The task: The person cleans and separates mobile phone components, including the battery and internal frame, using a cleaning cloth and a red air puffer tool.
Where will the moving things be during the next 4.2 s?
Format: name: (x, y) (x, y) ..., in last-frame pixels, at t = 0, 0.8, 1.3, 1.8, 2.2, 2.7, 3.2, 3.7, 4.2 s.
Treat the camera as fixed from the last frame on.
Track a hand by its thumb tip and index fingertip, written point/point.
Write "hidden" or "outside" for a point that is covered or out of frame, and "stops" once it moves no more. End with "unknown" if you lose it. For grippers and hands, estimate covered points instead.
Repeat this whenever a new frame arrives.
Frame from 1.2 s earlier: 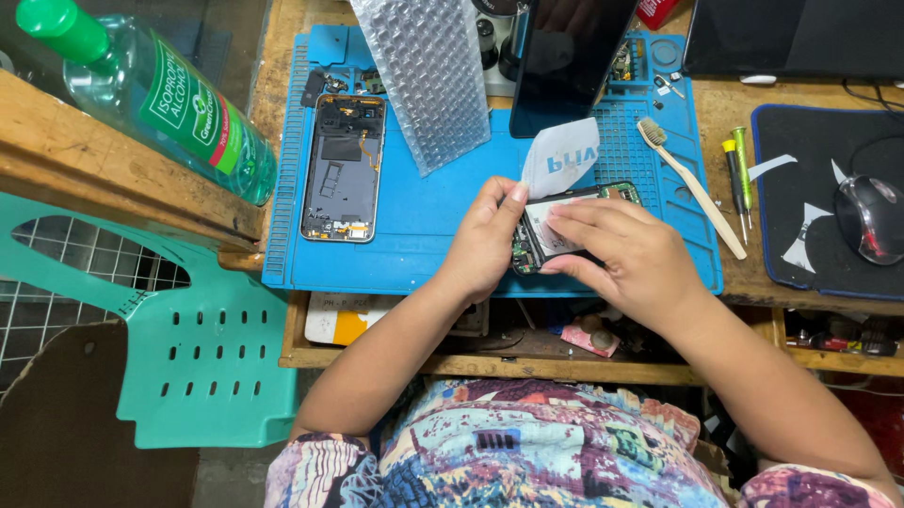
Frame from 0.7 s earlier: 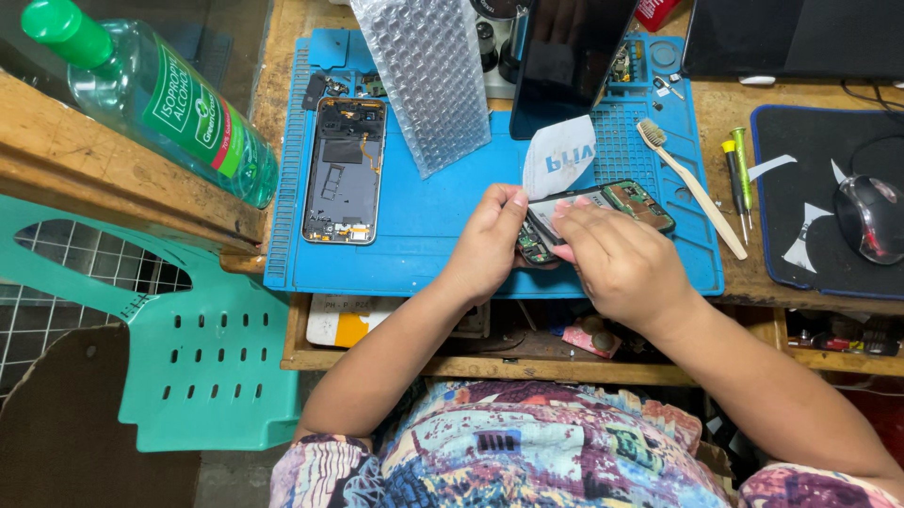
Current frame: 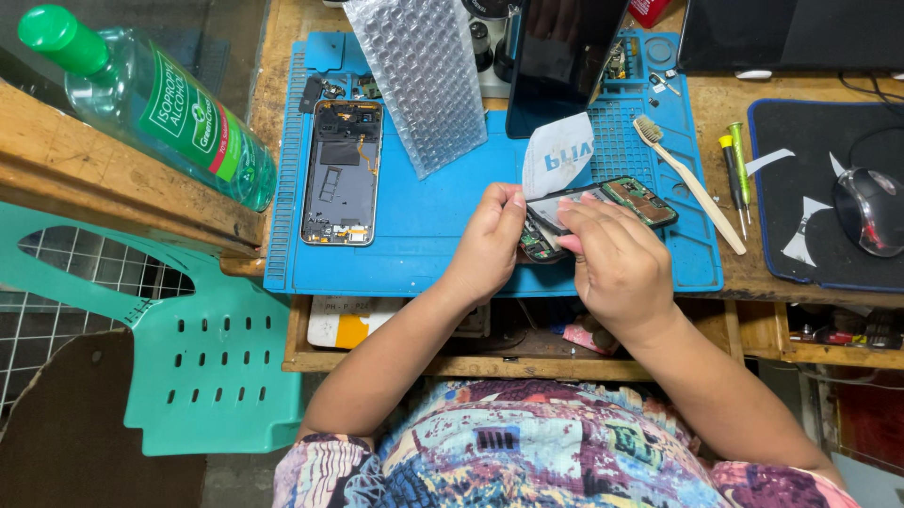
opened phone with white battery and film tab: (593, 220) (578, 204) (584, 205) (568, 269) (553, 233) (546, 230) (552, 229) (557, 221) (558, 223)
left hand: (520, 197)/(533, 199) (518, 211)/(522, 200) (562, 261)/(543, 229) (531, 331)/(585, 211) (546, 290)/(550, 190) (549, 269)/(542, 193) (554, 268)/(548, 194) (556, 261)/(547, 189) (557, 261)/(552, 187)
right hand: (575, 231)/(564, 209) (572, 255)/(575, 224) (591, 293)/(611, 213) (632, 275)/(592, 233) (612, 219)/(588, 194) (633, 221)/(631, 198) (644, 348)/(621, 337) (617, 330)/(602, 314) (549, 321)/(537, 307)

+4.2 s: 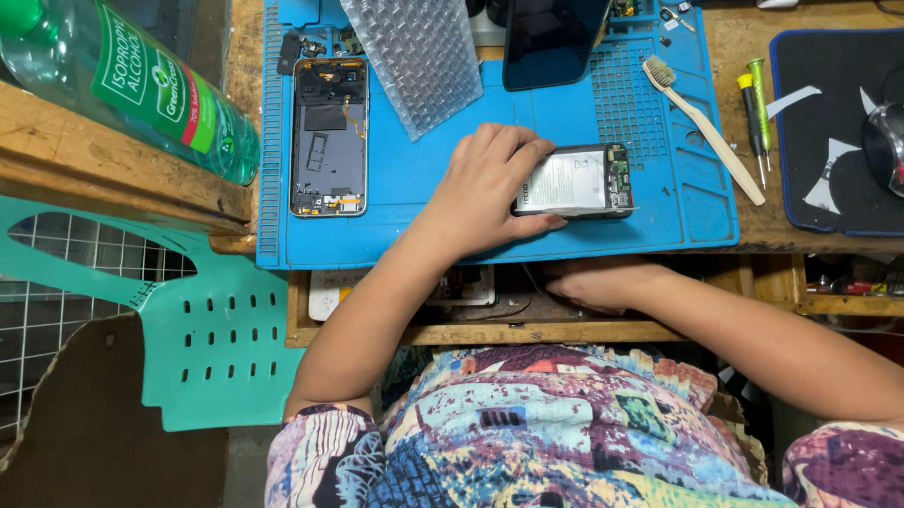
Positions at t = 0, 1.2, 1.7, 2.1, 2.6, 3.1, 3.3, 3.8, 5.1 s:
bunch of thin hand tools, one orange-tipped: hidden hidden hidden hidden hidden hidden (547, 327) (747, 140) (735, 118)
left hand: (557, 221)/(548, 141) (554, 212)/(546, 134) (552, 212)/(545, 135) (555, 211)/(549, 132) (550, 214)/(548, 134) (550, 215)/(548, 136) (552, 216)/(548, 137) (551, 213)/(549, 136) (554, 220)/(536, 125)
right hand: (552, 285)/(541, 271) (585, 303)/(551, 283) (431, 273)/(401, 261) (418, 276)/(393, 264) (428, 280)/(408, 264) (472, 311)/(454, 295) (546, 342)/(530, 328) (761, 171)/(744, 150) (708, 87)/(737, 78)

